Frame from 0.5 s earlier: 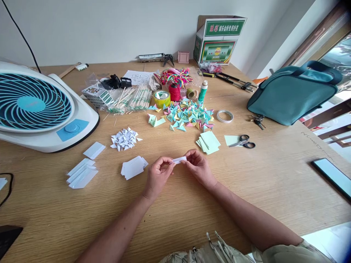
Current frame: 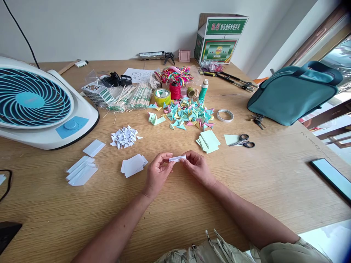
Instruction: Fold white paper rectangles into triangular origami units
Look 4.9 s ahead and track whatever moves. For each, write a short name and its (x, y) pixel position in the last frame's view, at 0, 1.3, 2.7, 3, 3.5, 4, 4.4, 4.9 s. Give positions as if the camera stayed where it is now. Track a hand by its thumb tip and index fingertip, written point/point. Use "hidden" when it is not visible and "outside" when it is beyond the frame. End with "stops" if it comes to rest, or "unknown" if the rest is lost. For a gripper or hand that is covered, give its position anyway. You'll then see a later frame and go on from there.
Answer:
left hand: (175, 162)/(172, 155) (176, 162)/(176, 162) stops

